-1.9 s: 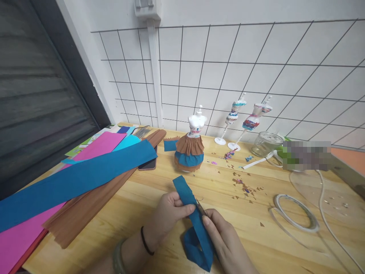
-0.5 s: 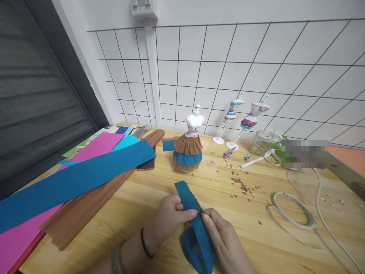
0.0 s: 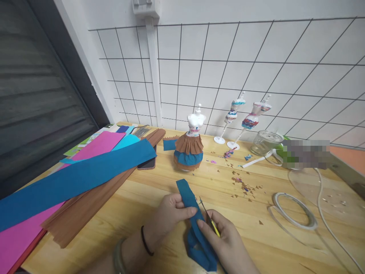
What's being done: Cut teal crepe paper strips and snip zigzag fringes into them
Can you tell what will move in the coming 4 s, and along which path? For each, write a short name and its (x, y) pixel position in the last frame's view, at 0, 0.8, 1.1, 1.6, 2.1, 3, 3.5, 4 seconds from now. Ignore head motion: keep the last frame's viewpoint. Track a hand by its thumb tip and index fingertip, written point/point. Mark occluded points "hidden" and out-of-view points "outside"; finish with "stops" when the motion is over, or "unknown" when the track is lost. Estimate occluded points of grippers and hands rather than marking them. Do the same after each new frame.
narrow teal crepe paper strip: (197, 228) (199, 227) (199, 228) (200, 228) (201, 228) (202, 228) (204, 235) (205, 237)
yellow-handled thread snips: (212, 221) (203, 211) (202, 211) (202, 211) (203, 211) (204, 208) stops
left hand: (200, 210)/(200, 205) (196, 203)/(200, 204) (197, 204)/(200, 205) (198, 204)/(200, 206) (200, 206)/(201, 209) (200, 207)/(202, 210) (203, 214)/(207, 222) (205, 216)/(207, 226)
right hand: (198, 219)/(202, 227) (203, 216)/(199, 230) (204, 215)/(200, 231) (203, 215)/(202, 231) (204, 214)/(202, 230) (206, 213)/(205, 230) stops

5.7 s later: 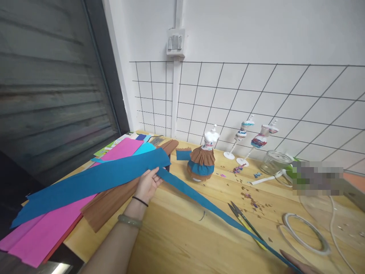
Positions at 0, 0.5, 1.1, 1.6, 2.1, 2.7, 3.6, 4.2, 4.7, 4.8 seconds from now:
narrow teal crepe paper strip: (212, 207) (219, 221) (224, 199) (223, 182) (223, 187) (220, 190) (222, 187) (223, 187) (222, 190) (222, 190)
yellow-handled thread snips: (246, 224) (246, 224) (246, 224) (246, 224) (246, 224) (246, 224) (216, 226) (225, 235) (226, 241) (226, 243)
left hand: (161, 169)/(157, 168) (167, 173)/(164, 171) (161, 169)/(153, 172) (168, 171)/(162, 170) (178, 181)/(173, 182) (184, 187)/(182, 196) (199, 221)/(201, 213) (215, 230)/(217, 229) (210, 211)/(212, 202) (208, 210)/(209, 200)

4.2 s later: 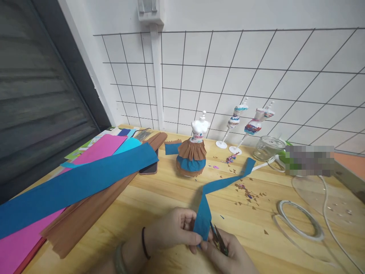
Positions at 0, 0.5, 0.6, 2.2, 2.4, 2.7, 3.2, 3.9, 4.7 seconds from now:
yellow-handled thread snips: (219, 241) (220, 245) (220, 247) hidden (207, 230) stops
left hand: (208, 243)/(210, 237) (201, 219)/(203, 204) (199, 217)/(200, 203) (204, 222)/(201, 213) (204, 223)/(201, 216) (203, 224)/(202, 216) (203, 224)/(201, 217) (204, 225)/(202, 220) (203, 226)/(202, 220)
right hand: (199, 238)/(199, 248) (218, 224)/(204, 240) (220, 225)/(206, 240) unknown

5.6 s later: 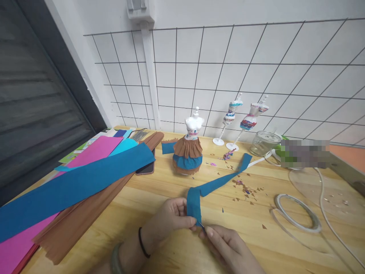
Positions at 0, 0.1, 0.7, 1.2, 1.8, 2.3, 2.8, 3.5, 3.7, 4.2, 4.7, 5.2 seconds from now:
yellow-handled thread snips: (204, 228) (204, 228) (208, 224) (209, 224) (209, 222) (209, 222) (210, 219) (210, 231) (209, 231) (208, 229) stops
right hand: (205, 227)/(201, 245) (205, 227)/(201, 245) (209, 222)/(205, 240) (210, 223)/(207, 241) (210, 220)/(206, 237) (211, 220)/(207, 236) (213, 219)/(205, 232) (211, 225)/(204, 240) (210, 228)/(206, 243) (210, 225)/(207, 244) stops

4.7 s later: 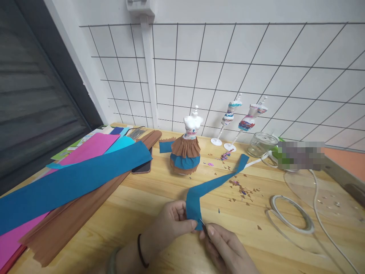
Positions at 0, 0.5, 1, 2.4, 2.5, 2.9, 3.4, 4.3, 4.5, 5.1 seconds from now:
yellow-handled thread snips: (205, 229) (205, 229) (207, 226) (205, 227) (205, 227) (205, 229) (204, 228) (207, 223) stops
right hand: (208, 226)/(202, 244) (207, 225)/(203, 243) (207, 224)/(206, 242) (206, 227)/(204, 244) (206, 227)/(204, 245) (206, 227)/(205, 245) (205, 227)/(209, 248) (207, 222)/(205, 242) (208, 222)/(206, 243) (210, 219)/(206, 239)

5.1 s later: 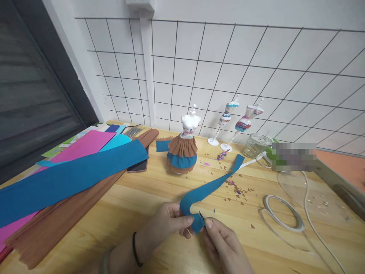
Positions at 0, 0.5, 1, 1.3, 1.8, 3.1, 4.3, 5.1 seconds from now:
yellow-handled thread snips: (204, 221) (206, 232) (199, 231) (198, 229) (197, 228) (199, 227) (200, 224) (203, 223)
left hand: (197, 219)/(199, 222) (194, 222)/(196, 215) (198, 226)/(200, 219) (199, 227)/(201, 219) (199, 227)/(201, 220) (195, 222)/(195, 217) (195, 224)/(192, 213) (195, 227)/(192, 213)
right hand: (205, 219)/(200, 238) (206, 221)/(198, 236) (201, 228)/(205, 250) (199, 228)/(204, 249) (199, 229)/(204, 250) (200, 227)/(205, 248) (203, 224)/(197, 247) (204, 222)/(198, 243)

